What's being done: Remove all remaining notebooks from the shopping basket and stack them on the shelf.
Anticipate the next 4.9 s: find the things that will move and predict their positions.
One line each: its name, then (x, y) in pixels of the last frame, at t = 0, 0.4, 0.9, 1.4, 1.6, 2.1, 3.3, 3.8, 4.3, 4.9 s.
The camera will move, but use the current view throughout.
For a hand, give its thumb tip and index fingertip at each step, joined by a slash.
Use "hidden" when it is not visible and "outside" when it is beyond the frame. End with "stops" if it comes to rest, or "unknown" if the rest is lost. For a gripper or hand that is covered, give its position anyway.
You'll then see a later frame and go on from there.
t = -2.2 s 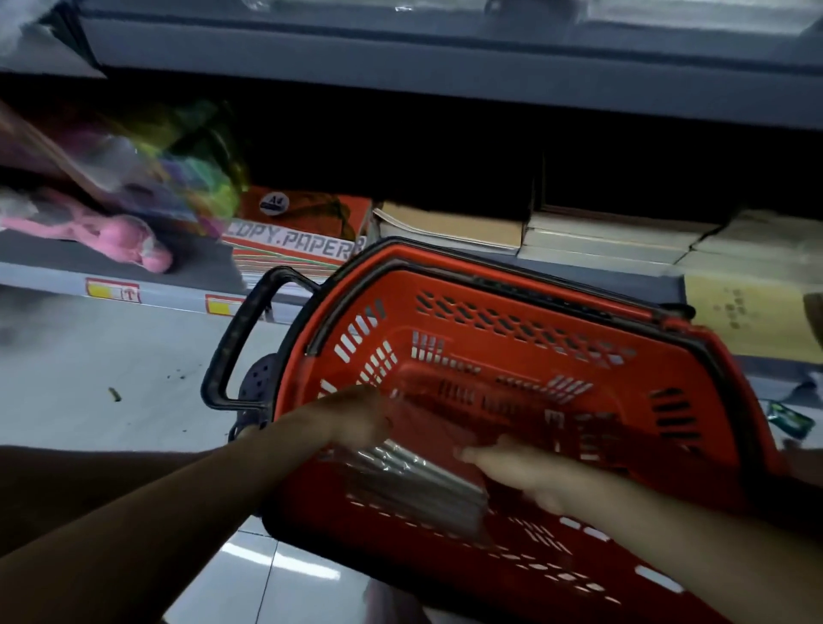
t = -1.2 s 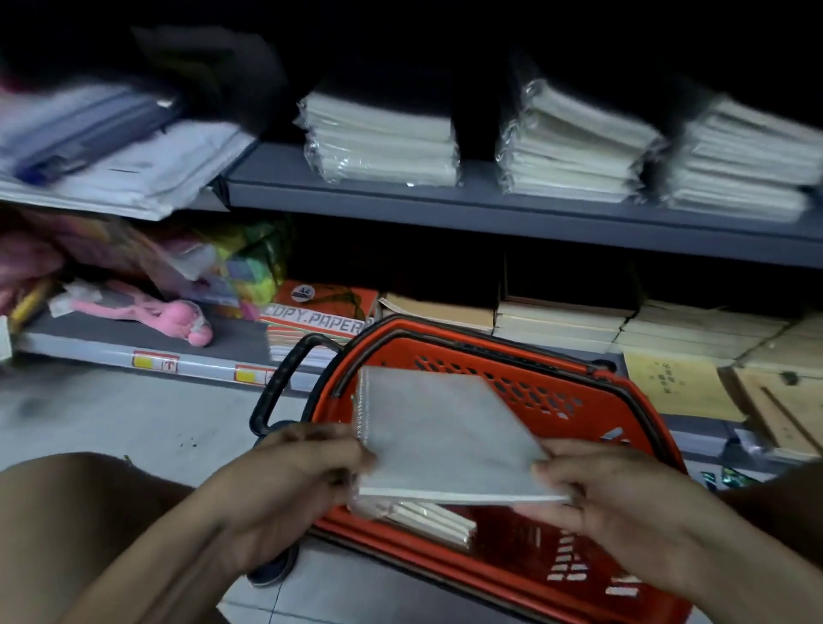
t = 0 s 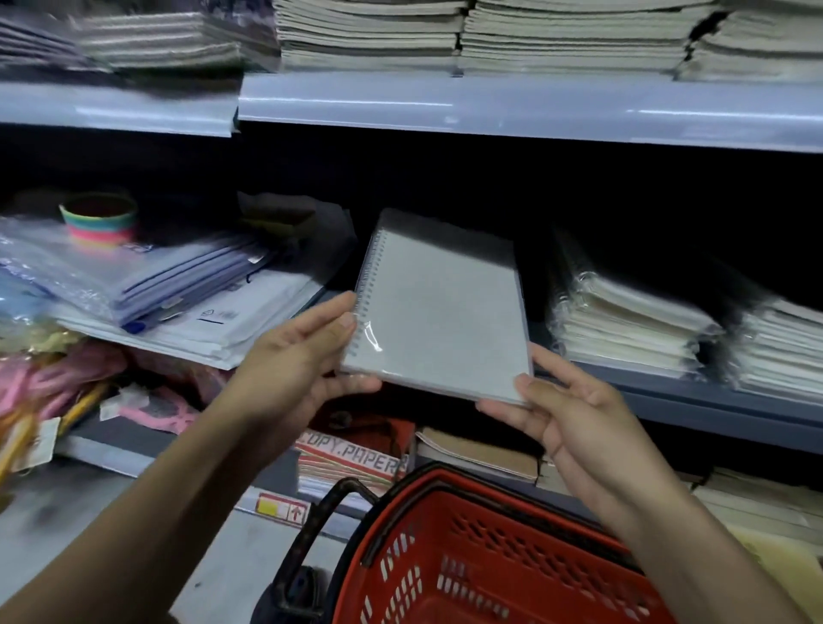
plastic-wrapped white spiral notebook: (440, 306) (433, 297) (439, 260) (439, 255) (439, 255) (439, 255) (439, 255) (439, 255) hidden hidden
plastic-wrapped white spiral notebook: outside outside outside outside outside outside outside (500, 560) (463, 396) (444, 283)
left hand: (353, 323)/(362, 300) (365, 333)/(350, 303) (381, 263)/(365, 255) (394, 282)/(366, 253) (423, 321)/(396, 290) (431, 589)/(444, 580) outside outside/(416, 518) (350, 482)/(356, 418) (360, 310)/(364, 293)
right hand: (516, 378)/(514, 342) (479, 367)/(500, 339) (481, 293)/(494, 291) (494, 291)/(518, 275) (492, 355)/(505, 336) outside outside outside/(605, 597) (562, 527)/(554, 444) (510, 339)/(493, 325)

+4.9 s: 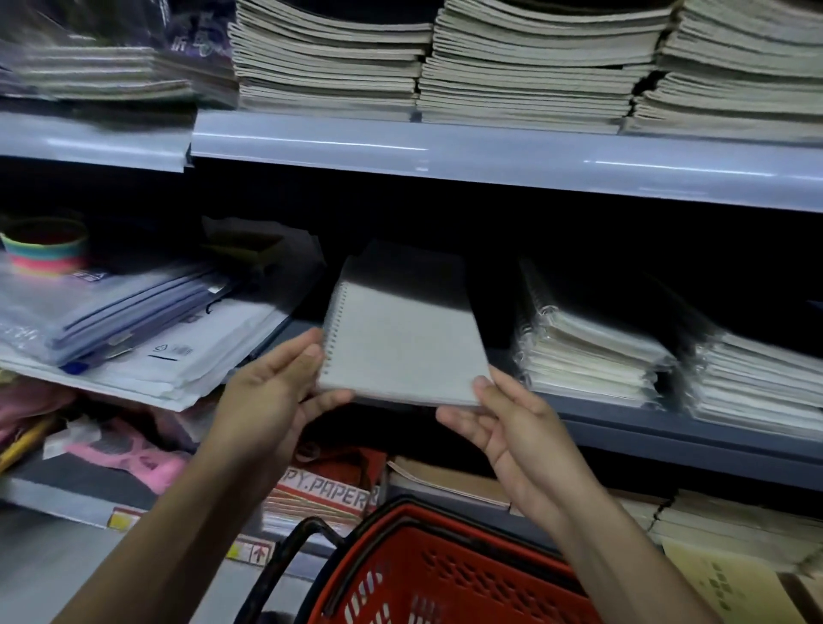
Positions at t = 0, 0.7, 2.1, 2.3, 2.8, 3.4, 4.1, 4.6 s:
plastic-wrapped white spiral notebook: (404, 328) (412, 282) hidden hidden hidden (411, 283) (411, 283) hidden
plastic-wrapped white spiral notebook: hidden hidden outside outside outside outside (431, 453) (404, 336)
left hand: (320, 352)/(325, 333) (357, 295)/(340, 285) outside outside outside outside outside/(327, 523) (314, 364)/(319, 344)
right hand: (473, 380)/(457, 364) (467, 328)/(475, 316) outside outside outside outside (538, 574)/(546, 533) (480, 405)/(477, 389)

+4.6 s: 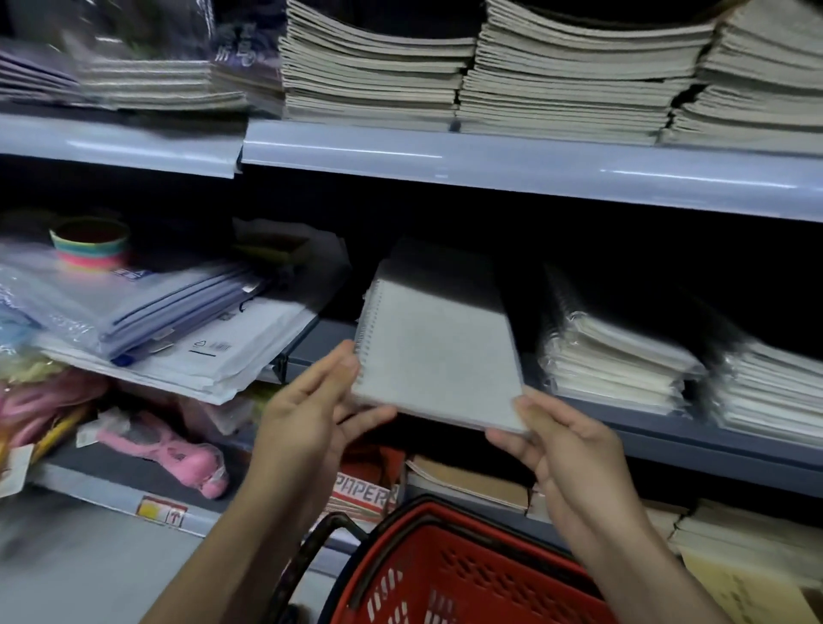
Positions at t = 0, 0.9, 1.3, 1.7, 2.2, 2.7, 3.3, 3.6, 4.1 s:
plastic-wrapped white spiral notebook: (437, 337) (434, 273) stops
plastic-wrapped white spiral notebook: outside outside outside outside outside outside (513, 604) (485, 502) (470, 412)
left hand: (357, 362)/(358, 343) (375, 275)/(363, 268) (380, 320)/(369, 311) outside outside outside outside/(400, 584) (367, 604)/(370, 495) (368, 486)/(372, 428)
right hand: (515, 406)/(510, 390) (481, 311)/(491, 309) (503, 392)/(512, 380) outside outside outside outside outside/(601, 572) (583, 530)/(578, 464)

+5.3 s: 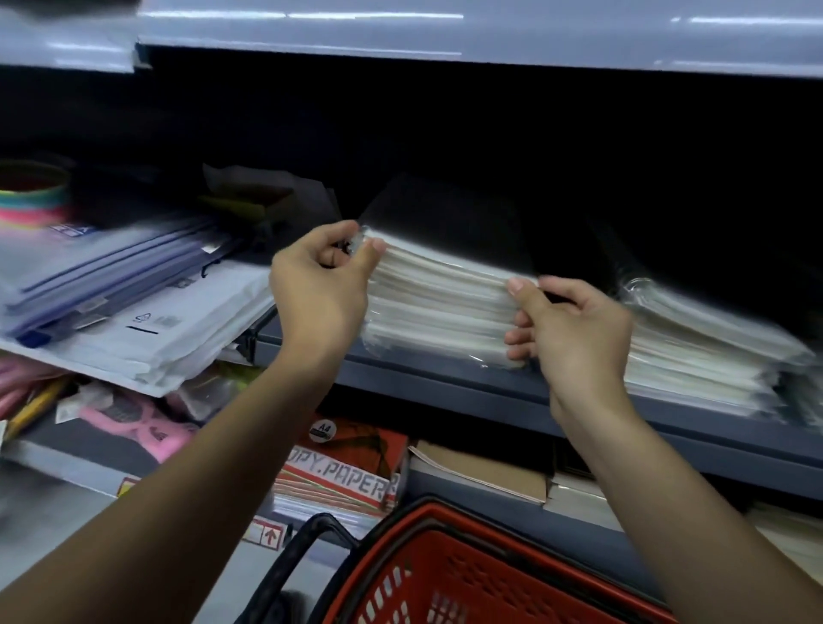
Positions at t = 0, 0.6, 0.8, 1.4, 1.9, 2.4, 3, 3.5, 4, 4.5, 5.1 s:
plastic-wrapped white spiral notebook: outside outside outside outside outside outside (476, 512) (456, 275) (444, 271) (450, 220) (452, 225)
left hand: (375, 232)/(351, 215) (423, 549)/(420, 533) outside outside outside outside outside/(279, 585) (322, 309)/(331, 269) (365, 325)/(328, 280) (397, 224)/(368, 206) (415, 510)/(412, 493)
right hand: (515, 276)/(529, 275) (552, 603)/(551, 597) outside outside outside outside outside/(678, 591) (567, 366)/(564, 303) (542, 372)/(564, 352) (534, 272)/(538, 278) (560, 596)/(567, 608)

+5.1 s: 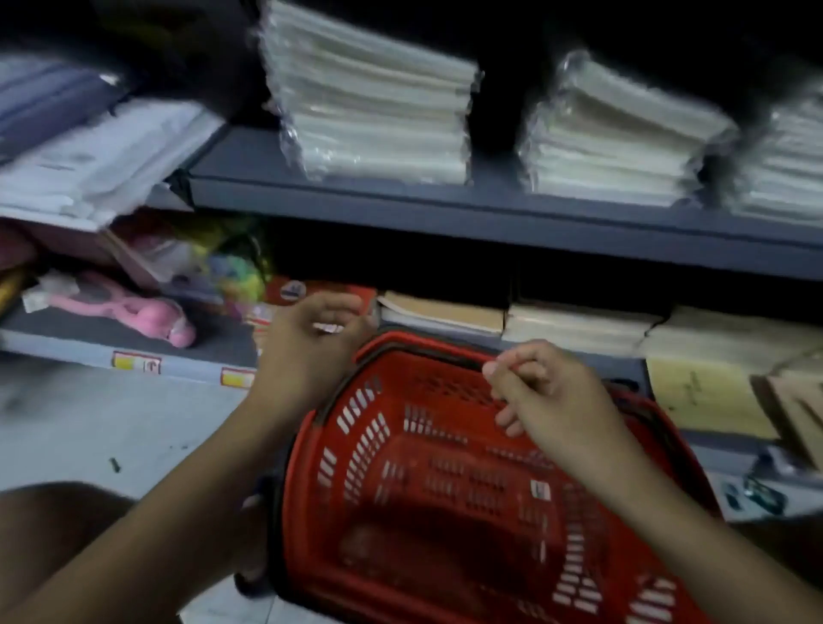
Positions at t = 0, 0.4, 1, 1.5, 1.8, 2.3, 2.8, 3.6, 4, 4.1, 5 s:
plastic-wrapped white spiral notebook: (409, 547) (424, 573) (438, 556) (457, 530) (420, 511) (350, 238) (380, 78) (373, 24) (379, 10) (399, 24) (399, 24)
left hand: (367, 322)/(364, 310) (391, 548)/(386, 518) (379, 543)/(391, 531) (346, 479)/(368, 455) (295, 568)/(311, 391) (149, 379)/(191, 198) (215, 152)/(231, 84) (271, 11)/outside outside (294, 50)/(239, 15) (346, 175)/(300, 122)
right hand: (486, 365)/(492, 374) (446, 568)/(458, 575) (490, 560)/(502, 538) (580, 562)/(582, 489) (592, 550)/(631, 424) (566, 372)/(585, 278) (532, 179)/(563, 106) (457, 89)/(490, 73) (457, 44)/(502, 45) (459, 81)/(511, 53) (437, 182)/(471, 137)

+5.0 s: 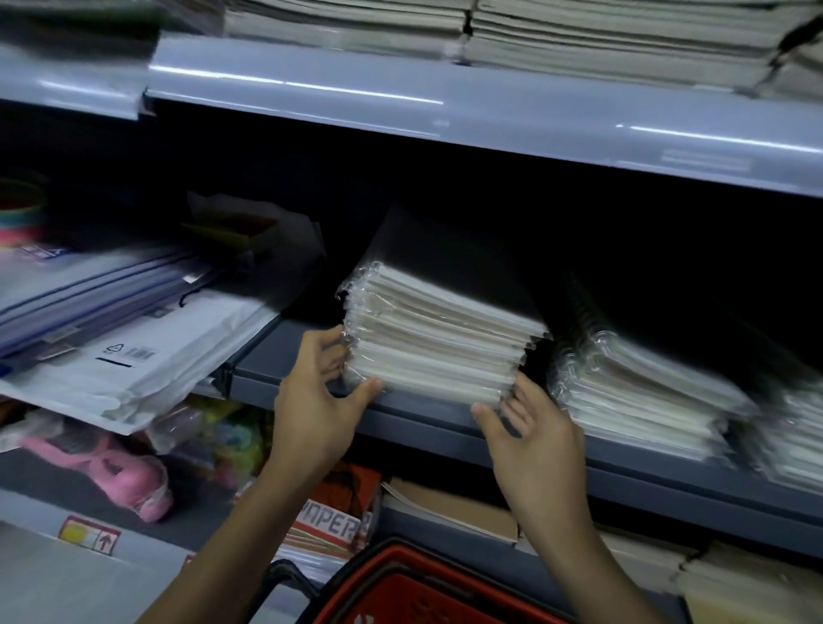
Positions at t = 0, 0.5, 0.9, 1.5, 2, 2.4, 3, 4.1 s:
left hand: (384, 385)/(350, 335) (387, 283)/(350, 260) (375, 357)/(347, 323) (395, 369)/(357, 315) (518, 389)/(489, 352) (607, 391)/(581, 327) (585, 409)/(547, 337) outside/(789, 396)
right hand: (473, 405)/(505, 362) (510, 328)/(501, 332) (475, 374)/(491, 352) (471, 385)/(511, 357) (647, 416)/(664, 411) (721, 402)/(758, 382) (645, 442)/(727, 379) outside

